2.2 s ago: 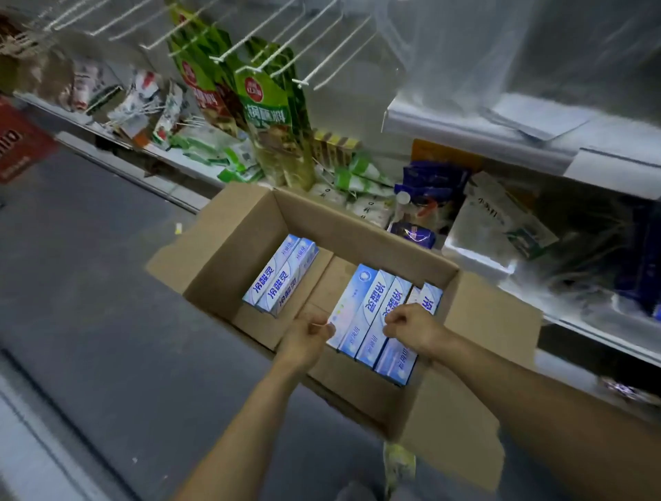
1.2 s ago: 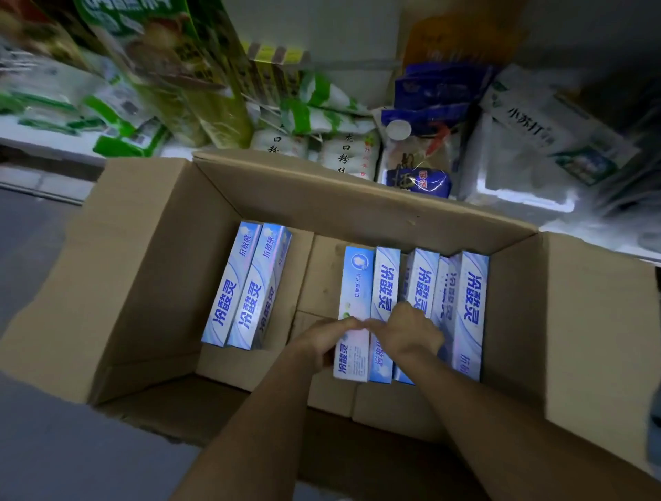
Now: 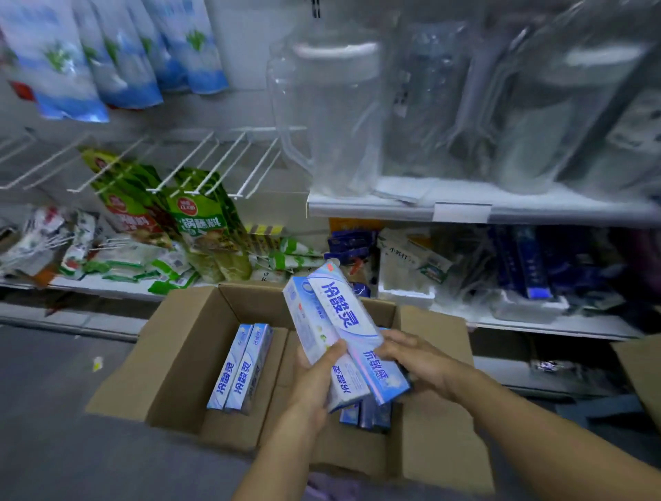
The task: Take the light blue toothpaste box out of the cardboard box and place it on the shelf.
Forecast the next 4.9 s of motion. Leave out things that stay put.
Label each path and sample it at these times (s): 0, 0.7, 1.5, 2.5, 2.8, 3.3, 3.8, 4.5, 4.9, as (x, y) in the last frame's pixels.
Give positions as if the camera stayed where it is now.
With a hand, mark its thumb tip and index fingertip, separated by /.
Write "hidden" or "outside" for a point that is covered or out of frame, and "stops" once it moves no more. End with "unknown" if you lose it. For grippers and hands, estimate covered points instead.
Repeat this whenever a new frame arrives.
light blue toothpaste box: (322, 343) outside outside outside outside outside outside outside outside
light blue toothpaste box: (357, 331) outside outside outside outside outside outside hidden hidden
left hand: (352, 345)/(332, 334) outside unknown
right hand: (375, 353)/(367, 344) outside outside outside outside outside outside outside outside

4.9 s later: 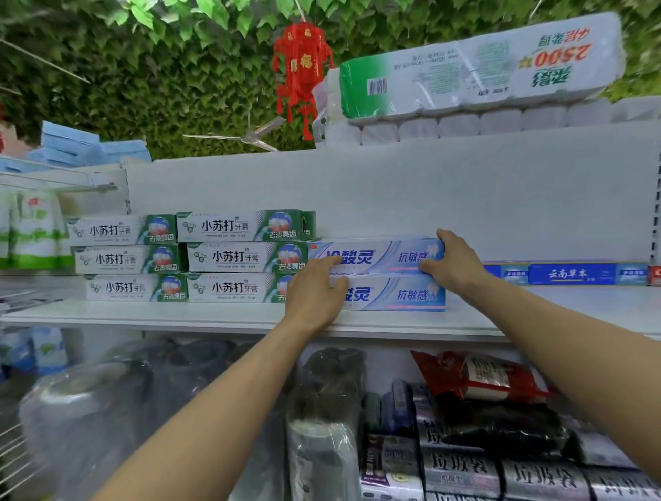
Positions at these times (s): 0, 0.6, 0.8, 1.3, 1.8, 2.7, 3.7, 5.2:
left hand: (343, 275)/(338, 254) (352, 279)/(334, 256) (343, 288)/(335, 269) (200, 469)/(205, 442) outside outside outside outside
right hand: (420, 260)/(437, 233) (436, 260)/(450, 225) (430, 285)/(419, 259) (302, 458)/(283, 410) outside outside outside outside

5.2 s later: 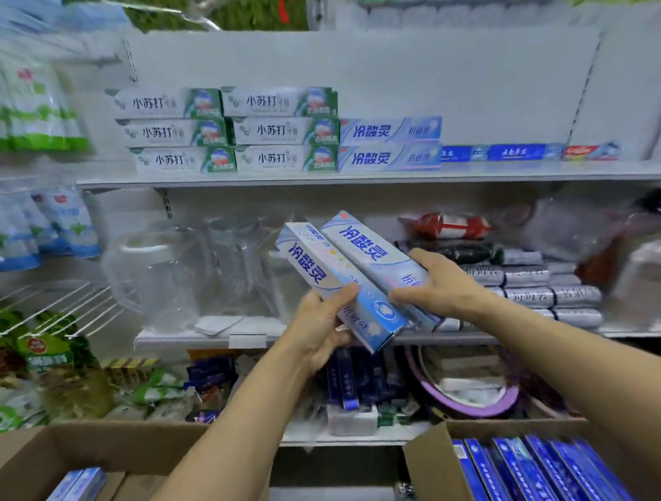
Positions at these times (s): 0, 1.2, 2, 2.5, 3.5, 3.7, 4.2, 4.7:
light blue toothpaste box: (341, 286) (342, 147) (341, 126) (374, 84) (394, 107) (392, 107) (396, 107) (412, 100)
light blue toothpaste box: (382, 269) (386, 130) (411, 119) stops
left hand: (358, 289)/(359, 285) (357, 138)/(358, 137) (372, 118)/(361, 121) (382, 109)/(360, 93) (359, 104)/(354, 74) (358, 104)/(352, 75) (372, 91)/(360, 78) (380, 123)/(369, 117)
right hand: (390, 298)/(401, 281) (402, 131)/(400, 110) (376, 148)/(369, 112) (409, 98)/(408, 85) (417, 103)/(414, 96) (414, 105)/(412, 96) (424, 95)/(420, 80) (436, 119)/(434, 110)

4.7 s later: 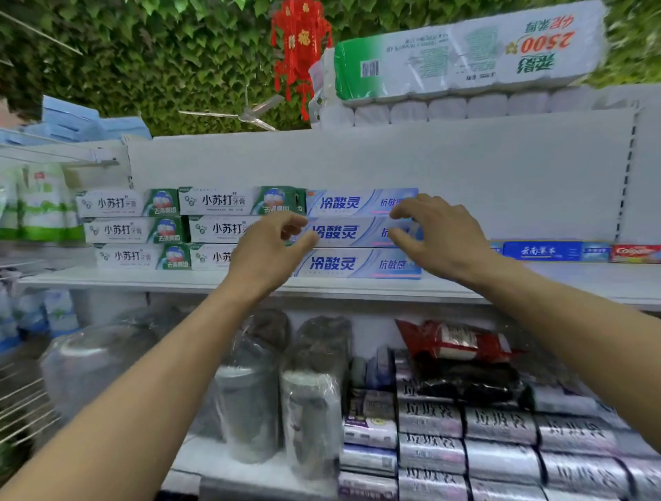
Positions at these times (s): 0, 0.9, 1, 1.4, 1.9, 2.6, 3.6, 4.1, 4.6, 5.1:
light blue toothpaste box: hidden hidden outside outside outside outside outside outside (94, 461) (180, 325)
light blue toothpaste box: hidden outside outside outside outside outside outside outside outside (287, 364)
left hand: (315, 231)/(308, 222) outside outside outside outside outside outside outside outside (173, 347)/(193, 350)
right hand: (392, 226)/(393, 213) outside/(82, 485) outside outside outside outside outside outside outside (351, 372)/(345, 376)

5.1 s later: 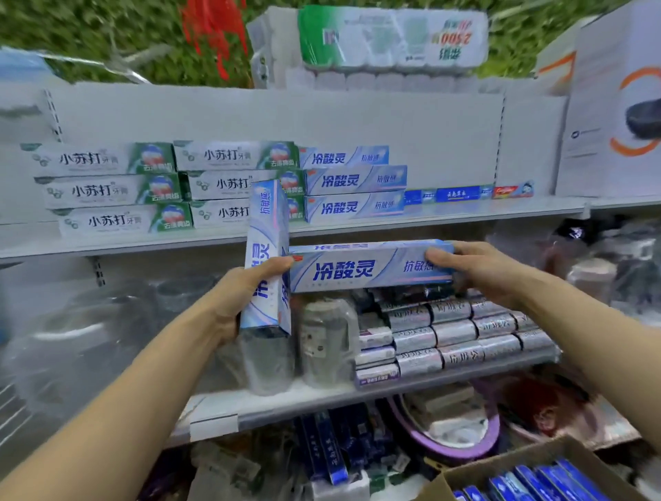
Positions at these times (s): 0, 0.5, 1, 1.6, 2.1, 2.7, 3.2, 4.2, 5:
light blue toothpaste box: (266, 257) (288, 172) (298, 148) (316, 149) (365, 137) (360, 156) (360, 156) (366, 156) (366, 156)
light blue toothpaste box: (372, 265) (376, 157) (355, 157) (357, 157) hidden hidden hidden hidden hidden
left hand: (294, 263)/(298, 268) (315, 177)/(312, 185) (318, 160)/(308, 162) (334, 155)/(318, 151) (349, 134)/(339, 118) (326, 158)/(325, 140) (331, 159)/(325, 140) (298, 315)/(288, 307) outside
right hand: (428, 254)/(421, 260) (419, 147)/(417, 145) (386, 147)/(387, 147) (381, 136)/(395, 124) (395, 132)/(394, 127) (384, 150)/(394, 152) (393, 157)/(397, 154) (350, 293)/(340, 280) outside

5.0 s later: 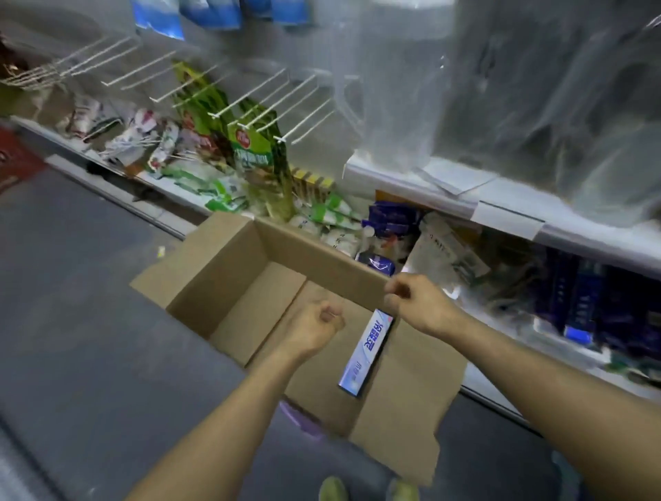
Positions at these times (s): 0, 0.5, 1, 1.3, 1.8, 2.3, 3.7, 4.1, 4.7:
light blue toothpaste box: (367, 351) (367, 351) (358, 345) (348, 348) (334, 329) (385, 270) hidden hidden hidden
left hand: (341, 325)/(342, 321) (330, 342)/(336, 345) (332, 321)/(341, 340) (325, 318)/(342, 358) (329, 308)/(336, 331) (343, 250)/(337, 231) unknown
right hand: (387, 298)/(385, 297) (351, 330)/(356, 335) (344, 348)/(349, 350) (333, 356)/(343, 357) (326, 328)/(342, 333) (407, 300)/(419, 265) unknown

